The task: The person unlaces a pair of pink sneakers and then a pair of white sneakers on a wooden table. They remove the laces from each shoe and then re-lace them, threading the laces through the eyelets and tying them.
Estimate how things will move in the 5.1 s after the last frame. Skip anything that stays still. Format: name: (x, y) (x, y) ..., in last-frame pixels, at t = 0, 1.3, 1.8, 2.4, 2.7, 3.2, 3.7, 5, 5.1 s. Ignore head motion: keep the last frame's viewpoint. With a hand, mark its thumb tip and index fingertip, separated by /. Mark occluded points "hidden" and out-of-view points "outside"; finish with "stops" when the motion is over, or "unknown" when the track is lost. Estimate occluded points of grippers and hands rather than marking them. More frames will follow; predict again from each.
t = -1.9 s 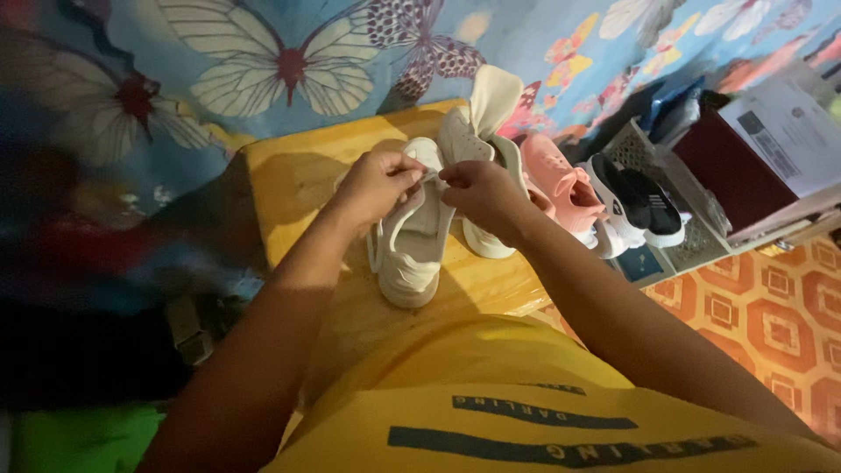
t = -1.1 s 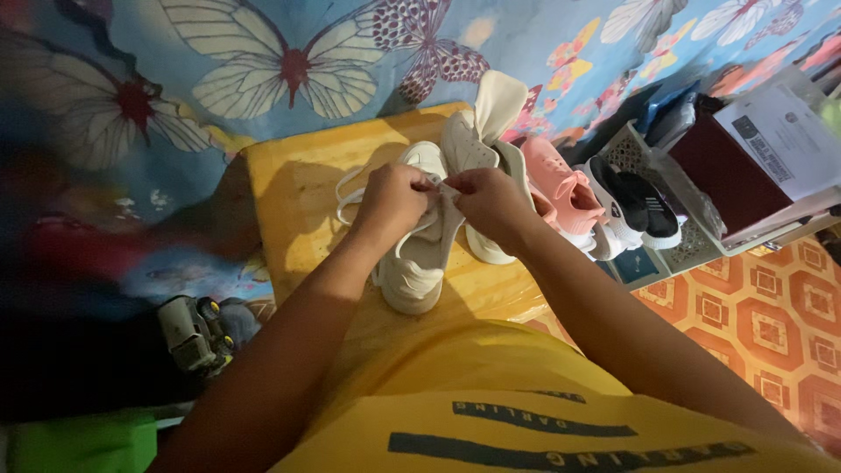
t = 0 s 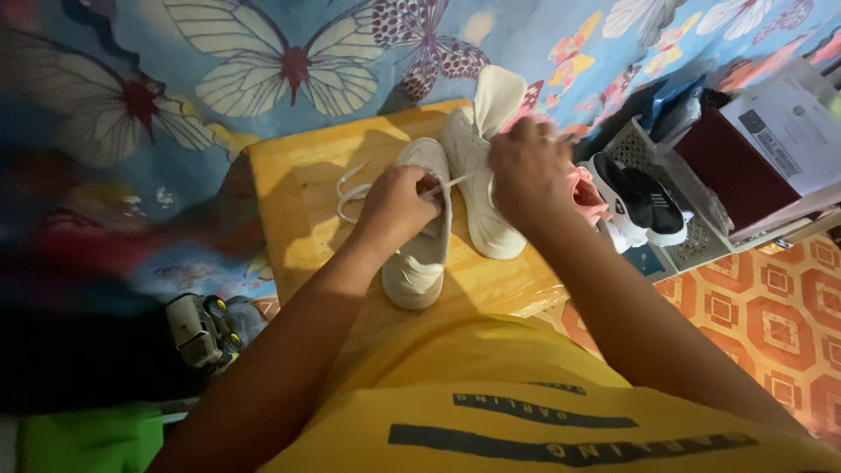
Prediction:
white sneaker: (420, 234) (418, 229) (417, 227) (413, 228) (413, 228) (413, 233) (414, 231) (402, 242) (402, 243)
white shoelace: (444, 185) (444, 187) (443, 187) (444, 186) (445, 189) (442, 189) (419, 182) (391, 201) (391, 201)
left hand: (439, 200)/(434, 186) (436, 219)/(391, 161) (422, 200)/(400, 185) (386, 183)/(373, 184) (391, 187)/(378, 184) (440, 221)/(413, 184) (395, 195)/(400, 180) (388, 205)/(396, 200) (389, 206)/(394, 202)
right hand: (510, 176)/(504, 158) (524, 178)/(516, 162) (566, 184)/(566, 184) (641, 166)/(652, 166) (687, 154)/(697, 161) (758, 80)/(768, 72) (448, 180)/(445, 169) (409, 204)/(409, 196) (409, 207)/(407, 199)

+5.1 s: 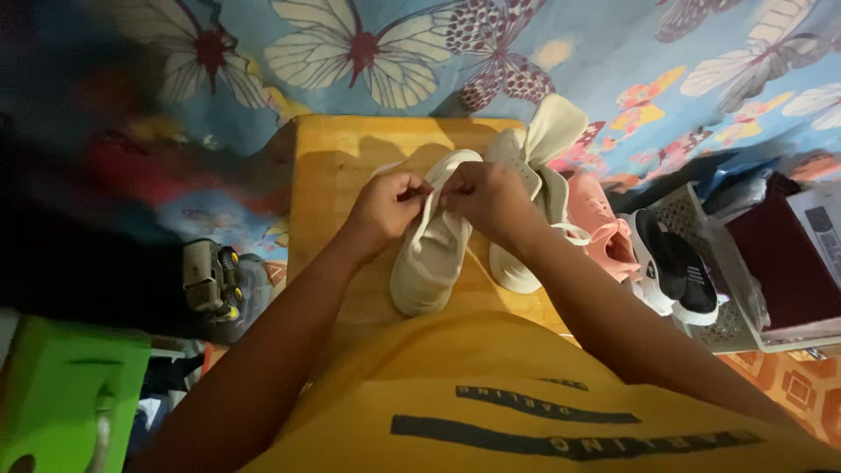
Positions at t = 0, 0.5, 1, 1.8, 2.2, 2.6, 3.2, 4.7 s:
white shoelace: (434, 193) (411, 184) (450, 183) (437, 189) (458, 187) (453, 190) (446, 199) (456, 184)
left hand: (430, 197)/(436, 195) (312, 168)/(313, 169) (431, 186)/(434, 175) (416, 181)/(414, 164) (441, 194)/(439, 189) (438, 192)/(431, 193) (437, 195)/(423, 215) (449, 192)/(444, 191)
right hand: (448, 202)/(449, 195) (478, 196)/(489, 185) (474, 226)/(500, 222) (476, 239)/(479, 238) (483, 193)/(483, 192) (474, 195)/(473, 194) stops

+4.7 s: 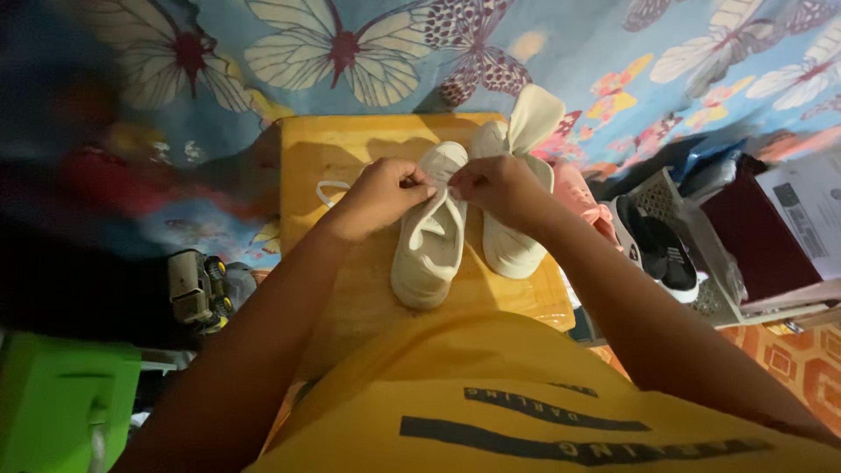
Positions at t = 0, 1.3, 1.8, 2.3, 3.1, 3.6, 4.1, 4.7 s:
white sneaker: (431, 227) (440, 222) (440, 217) (441, 215) (439, 217) (447, 220) stops
white shoelace: (440, 183) (450, 188) (448, 181) (406, 211) (429, 151) (459, 133) (447, 134) (498, 99)
left hand: (433, 192)/(429, 191) (433, 193)/(434, 185) (423, 199)/(427, 195) (407, 183)/(405, 206) (420, 113)/(395, 103) (454, 116)/(440, 103) (449, 116)/(450, 111) (492, 107)/(492, 104)
right hand: (458, 194)/(458, 191) (453, 210)/(459, 182) (457, 206)/(464, 175) (458, 205)/(463, 182) (439, 178)/(444, 164) (478, 68)/(472, 68) (607, 5)/outside (683, 1)/outside

